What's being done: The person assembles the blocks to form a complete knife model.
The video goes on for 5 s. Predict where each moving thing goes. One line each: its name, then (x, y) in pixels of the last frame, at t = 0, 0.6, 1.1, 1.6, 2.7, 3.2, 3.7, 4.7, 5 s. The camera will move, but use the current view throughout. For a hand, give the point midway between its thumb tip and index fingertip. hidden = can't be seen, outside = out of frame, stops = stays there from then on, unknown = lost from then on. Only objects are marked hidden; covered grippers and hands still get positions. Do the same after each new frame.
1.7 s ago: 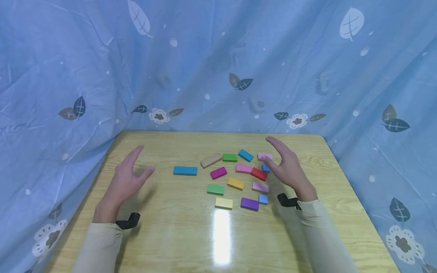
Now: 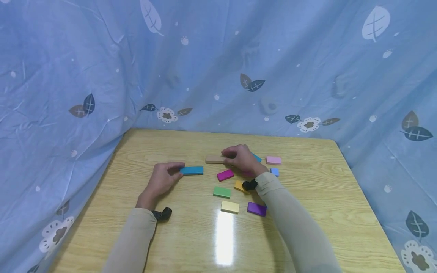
long blue block: (192, 171) (178, 167) (185, 171) (192, 173) stops
long natural wood block: (216, 159) (208, 161) (213, 171) (221, 174) (213, 173) stops
left hand: (184, 170) (169, 167) (176, 171) (184, 171) stops
right hand: (223, 157) (216, 161) (221, 171) (229, 174) (222, 173) (222, 173) (231, 163) (243, 160) (241, 162)

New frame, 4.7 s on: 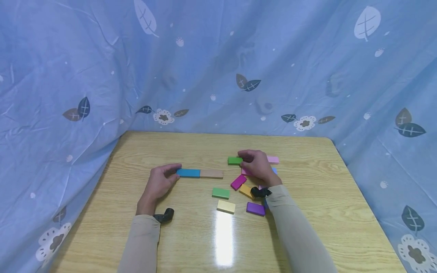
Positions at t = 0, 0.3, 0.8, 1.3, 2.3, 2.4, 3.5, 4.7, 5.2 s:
bright green block: (235, 161) (234, 162) (235, 172) (236, 175) (231, 175) stops
bright pink block: (247, 172) hidden hidden hidden hidden hidden (253, 183) (248, 176) (247, 176)
magenta block: (238, 182) (238, 182) (236, 184) (235, 188) stops
purple block: (256, 209) (256, 209) (256, 213) (255, 218) stops
right hand: (240, 160) (239, 162) (240, 171) (240, 175) (235, 175) (235, 175) (259, 178) (253, 176) (251, 175)

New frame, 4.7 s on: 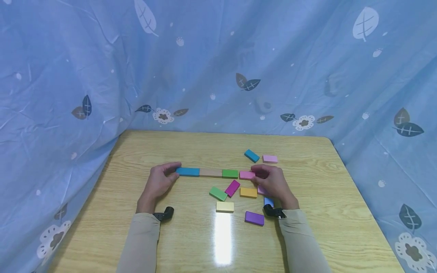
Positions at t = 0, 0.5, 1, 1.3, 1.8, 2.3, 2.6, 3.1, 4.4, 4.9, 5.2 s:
red block: (271, 183) (271, 183) (271, 183) (271, 183) (271, 183) (270, 184) (271, 183) (266, 178) (261, 175) stops
right hand: (253, 175) (251, 175) (251, 174) (251, 174) (274, 176) (278, 184) (278, 184) (272, 177) (267, 174) stops

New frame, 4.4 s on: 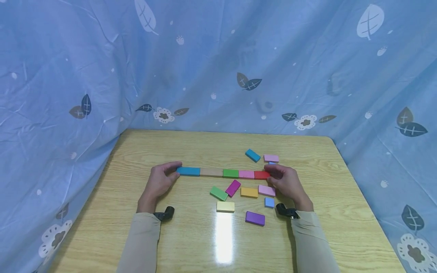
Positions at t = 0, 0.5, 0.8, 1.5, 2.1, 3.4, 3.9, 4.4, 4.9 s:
right hand: (268, 174) (268, 174) (267, 175) (259, 173) (241, 189) (241, 187) (236, 189) (235, 185) (235, 184)

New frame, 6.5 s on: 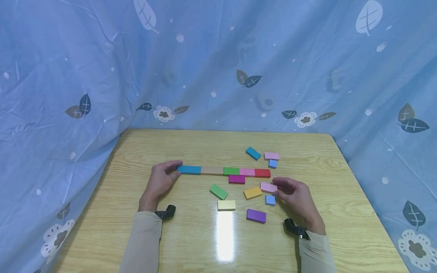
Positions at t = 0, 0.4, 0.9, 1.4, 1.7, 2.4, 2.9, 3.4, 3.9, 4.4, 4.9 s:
pale pink block: (268, 188) (268, 185) (242, 178) (220, 177) stops
orange block: (253, 193) (253, 193) (253, 193) (253, 193) (253, 193) (253, 193) (253, 193) (253, 193) (253, 193) (252, 192) (243, 188)
right hand: (276, 188) (276, 186) (249, 177) (227, 178) (224, 178) (222, 180) (221, 180) (239, 179) (256, 187) (258, 192) (250, 189)

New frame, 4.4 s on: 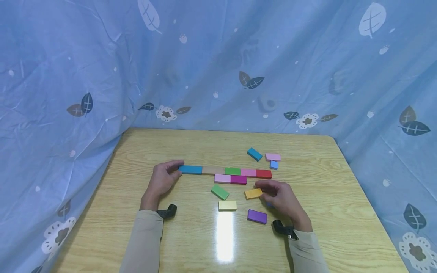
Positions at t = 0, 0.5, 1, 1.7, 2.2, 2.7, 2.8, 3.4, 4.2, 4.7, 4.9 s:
orange block: (253, 193) (244, 189) (240, 190) (238, 188) (238, 186) (238, 186) (238, 186) (238, 186) (238, 186) (238, 186) hidden
light green block: (220, 193) (220, 193) (220, 193) (220, 193) (220, 193) (220, 193) (220, 193) (219, 191) (219, 204) (217, 202) (219, 193)
pale yellow block: (227, 206) (227, 206) (227, 206) (227, 206) (227, 206) (227, 206) (227, 206) (227, 206) (228, 217) stops
right hand: (260, 193) (251, 190) (245, 192) (241, 190) (241, 189) (241, 188) (241, 188) (224, 195) (224, 205) (223, 203) (224, 195)

